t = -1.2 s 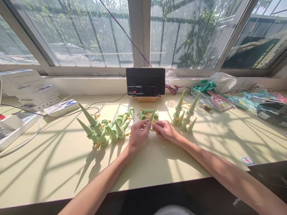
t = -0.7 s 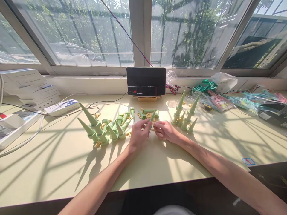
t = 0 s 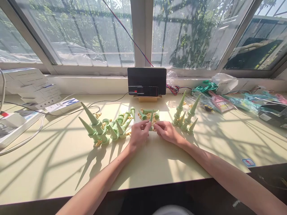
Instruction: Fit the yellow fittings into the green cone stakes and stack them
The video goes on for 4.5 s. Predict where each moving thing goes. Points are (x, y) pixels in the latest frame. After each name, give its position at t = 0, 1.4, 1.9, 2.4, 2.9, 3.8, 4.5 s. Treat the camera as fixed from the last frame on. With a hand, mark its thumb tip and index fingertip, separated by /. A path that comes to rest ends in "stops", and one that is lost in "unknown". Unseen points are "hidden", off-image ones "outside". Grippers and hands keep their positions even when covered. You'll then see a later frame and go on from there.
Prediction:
right hand: (154, 125)/(160, 133) (152, 124)/(154, 130) (153, 125)/(151, 127) (155, 123)/(154, 127) (154, 122)/(157, 132) (154, 121)/(156, 132) (153, 124)/(155, 129)

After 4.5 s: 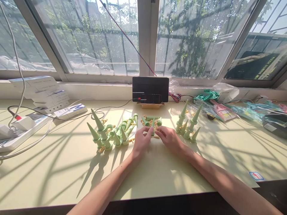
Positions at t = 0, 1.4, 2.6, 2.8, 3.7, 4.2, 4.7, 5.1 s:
right hand: (157, 131)/(158, 136) (158, 127)/(162, 136) (157, 131)/(165, 137) (157, 131)/(166, 138) (158, 127)/(160, 138) (157, 128)/(159, 136) (156, 131)/(157, 135) (158, 130)/(162, 139)

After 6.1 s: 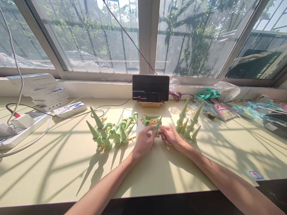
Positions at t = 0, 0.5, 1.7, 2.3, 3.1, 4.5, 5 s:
left hand: (159, 131)/(159, 128) (156, 127)/(156, 129) (156, 127)/(155, 133) (157, 127)/(157, 130) (157, 128)/(157, 130) (157, 128)/(156, 131) (158, 128)/(157, 128)

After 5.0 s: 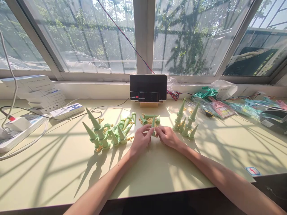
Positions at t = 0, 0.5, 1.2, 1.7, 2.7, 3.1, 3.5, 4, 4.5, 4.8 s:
right hand: (155, 128)/(158, 137) (155, 127)/(159, 135) (154, 130)/(154, 129) (157, 128)/(156, 130) (158, 123)/(164, 132) (156, 125)/(159, 133) (156, 127)/(159, 135) (156, 130)/(162, 137) stops

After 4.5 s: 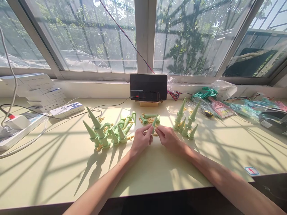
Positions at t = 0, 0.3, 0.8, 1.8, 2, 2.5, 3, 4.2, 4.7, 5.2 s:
left hand: (155, 127)/(156, 125) (155, 127)/(155, 123) (155, 127)/(157, 125) (155, 127)/(157, 125) (155, 126)/(158, 129) (156, 126)/(156, 136) (156, 127)/(156, 136) (155, 128)/(155, 129) (157, 130)/(160, 126) (156, 129)/(157, 127)
right hand: (157, 130)/(162, 136) (154, 128)/(161, 136) (155, 129)/(161, 136) (155, 129)/(160, 137) (155, 129)/(163, 137) (153, 131)/(163, 137) (151, 133)/(158, 138) (156, 129)/(159, 135) (155, 132)/(160, 137) (154, 131)/(160, 136)

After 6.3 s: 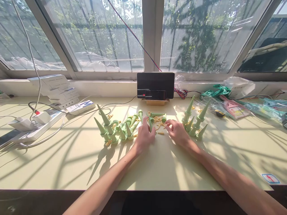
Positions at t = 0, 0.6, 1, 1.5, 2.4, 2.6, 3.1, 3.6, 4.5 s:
green cone stake: (151, 125) (152, 128) (153, 131) stops
left hand: (155, 128)/(151, 117) (155, 130)/(152, 119) (156, 129)/(155, 127) (150, 123)/(152, 122) (150, 127)/(152, 124) (151, 125)/(153, 123) (169, 148)/(172, 153) (169, 149)/(170, 155) (168, 149)/(169, 154)
right hand: (167, 126)/(165, 126) (162, 132)/(160, 130) (164, 131)/(162, 129) (169, 125)/(164, 123) (164, 129)/(161, 123) (165, 127)/(164, 121) (165, 119)/(160, 116) (160, 119)/(157, 120) (162, 120)/(159, 122)

